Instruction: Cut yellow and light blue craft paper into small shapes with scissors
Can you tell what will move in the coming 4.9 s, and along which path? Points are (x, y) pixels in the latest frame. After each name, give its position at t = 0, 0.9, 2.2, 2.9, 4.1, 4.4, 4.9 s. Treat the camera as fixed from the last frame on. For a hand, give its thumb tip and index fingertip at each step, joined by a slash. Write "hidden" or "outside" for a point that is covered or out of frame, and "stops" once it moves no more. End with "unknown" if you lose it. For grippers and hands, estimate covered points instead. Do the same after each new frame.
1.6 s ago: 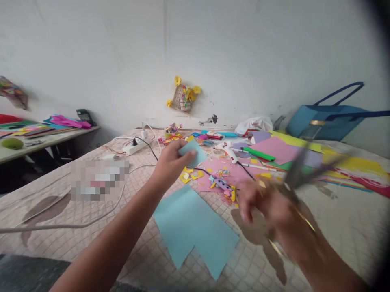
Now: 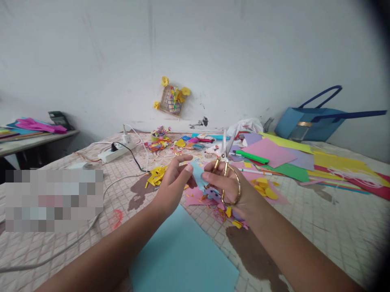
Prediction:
gold-handled scissors: (225, 162) (224, 163) (230, 160) (212, 176) (198, 187) stops
small light blue paper piece: (197, 174) (197, 170) (204, 179) (184, 158) (183, 160) stops
left hand: (194, 166)/(193, 160) (200, 170)/(195, 177) (212, 192)/(212, 188) (190, 162)/(188, 170) stops
right hand: (201, 174)/(205, 170) (200, 177)/(204, 172) (207, 170)/(210, 168) (198, 176)/(203, 184) (182, 194)/(187, 190) (184, 191)/(188, 194) (184, 193)/(191, 199)

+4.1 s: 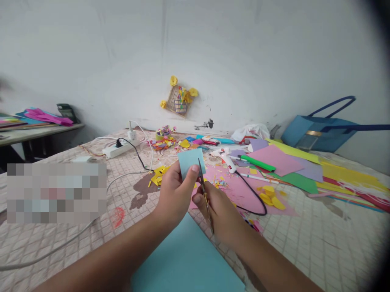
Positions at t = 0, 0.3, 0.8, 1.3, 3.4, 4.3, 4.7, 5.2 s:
gold-handled scissors: (204, 191) (204, 191) (204, 191) (206, 191) (233, 167) (223, 173) stops
small light blue paper piece: (191, 162) (191, 163) (192, 163) (194, 164) (203, 181) (198, 180) (200, 183) (201, 183)
left hand: (197, 165)/(197, 173) (197, 166)/(197, 173) (198, 166)/(197, 175) (199, 167)/(196, 178) (201, 183)/(205, 181) (202, 183)/(204, 180) (199, 176)/(202, 179) (199, 178)/(202, 180)
right hand: (189, 197)/(192, 193) (190, 194)/(194, 198) (190, 196)/(197, 203) (191, 196)/(197, 202) (212, 172)/(214, 179) (205, 180)/(206, 182) stops

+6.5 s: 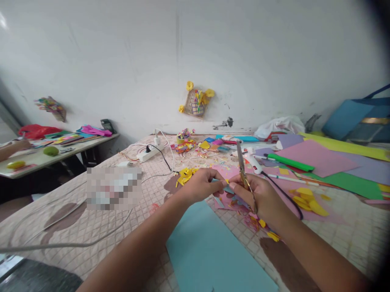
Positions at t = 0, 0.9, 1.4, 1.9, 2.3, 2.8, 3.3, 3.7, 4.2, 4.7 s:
gold-handled scissors: (245, 178) (243, 179) (245, 182) (243, 182) (251, 175) (254, 174) (256, 173) (239, 189) (235, 194) (233, 193)
small light blue paper piece: (227, 187) (228, 187) (228, 190) (224, 184) (227, 172) (239, 176) (236, 174) (217, 154) (237, 169) (239, 174)
left hand: (229, 186)/(223, 188) (229, 179)/(223, 183) (229, 182)/(220, 183) (220, 169)/(219, 176) (233, 182)/(225, 183) (234, 182)/(233, 178) (224, 175)/(222, 180) (206, 161)/(207, 167) (224, 175)/(223, 182) (225, 175)/(223, 182)
right hand: (226, 185)/(228, 187) (226, 186)/(233, 194) (226, 187)/(232, 195) (229, 189)/(237, 197) (231, 180)/(235, 188) (236, 178)/(241, 187) (235, 176)/(234, 184) (227, 186)/(228, 199) (219, 197)/(214, 194) (219, 198)/(217, 197)

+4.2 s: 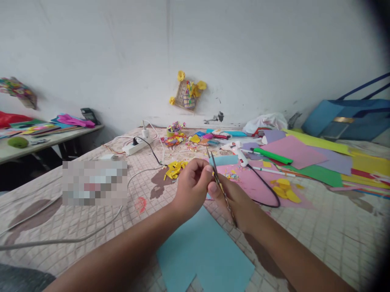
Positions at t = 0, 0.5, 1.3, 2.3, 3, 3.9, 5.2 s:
gold-handled scissors: (220, 184) (219, 184) (217, 184) (219, 182) (221, 183) (215, 198) (212, 193)
small light blue paper piece: (224, 161) (224, 165) (223, 160) (218, 154) (218, 157) (204, 171) (199, 167)
left hand: (211, 166)/(210, 174) (211, 166)/(209, 173) (207, 164)/(206, 169) (212, 169)/(210, 175) (209, 162)/(210, 157) (199, 173)/(209, 156) (198, 174)/(196, 149)
right hand: (204, 188)/(201, 185) (204, 189)/(204, 188) (203, 191)/(205, 188) (206, 189)/(211, 192) (209, 185)/(216, 196) (202, 205)/(216, 212) (211, 203)/(215, 215)

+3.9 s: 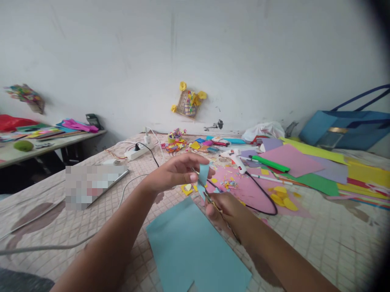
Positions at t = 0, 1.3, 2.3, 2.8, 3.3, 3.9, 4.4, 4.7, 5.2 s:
gold-handled scissors: (213, 204) (210, 199) (213, 194) (212, 198) (213, 197) (212, 196) (213, 195) (213, 193) (215, 190)
small light blue paper piece: (203, 178) (198, 174) (203, 168) (201, 173) (199, 170) (200, 169) (201, 170) (202, 169) (204, 168)
left hand: (198, 179)/(208, 164) (197, 181)/(196, 157) (201, 170)/(195, 173) (199, 173)/(209, 160) (195, 166)/(201, 158) (195, 165)/(198, 158) (196, 167)/(198, 159) (197, 165)/(198, 159) (200, 169)/(198, 161)
right hand: (200, 210)/(214, 218) (209, 208)/(213, 220) (204, 203)/(215, 211) (200, 205)/(215, 215) (204, 205)/(216, 216) (202, 205)/(214, 213) (203, 203)/(216, 210) (203, 202)/(216, 211) (206, 196)/(216, 210)

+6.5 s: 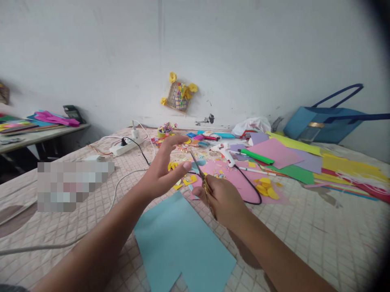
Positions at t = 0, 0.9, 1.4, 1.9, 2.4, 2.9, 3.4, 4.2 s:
gold-handled scissors: (204, 181) (197, 186) (203, 180) (207, 178) (247, 154) (255, 177) (236, 173) (228, 170)
small light blue paper piece: (180, 178) (150, 202) (150, 202) (150, 202) (150, 202) hidden hidden (164, 173)
left hand: (191, 165)/(192, 143) (188, 167)/(189, 169) (156, 180)/(162, 177) (164, 177)/(164, 169) (163, 171)/(166, 167) (211, 168)/(210, 163) unknown
right hand: (190, 189)/(203, 194) (191, 192)/(205, 192) (197, 187)/(211, 191) (198, 182)/(215, 189) (234, 156)/(246, 171) (244, 171)/(245, 180) (221, 177)/(233, 183) (215, 167)/(231, 181)

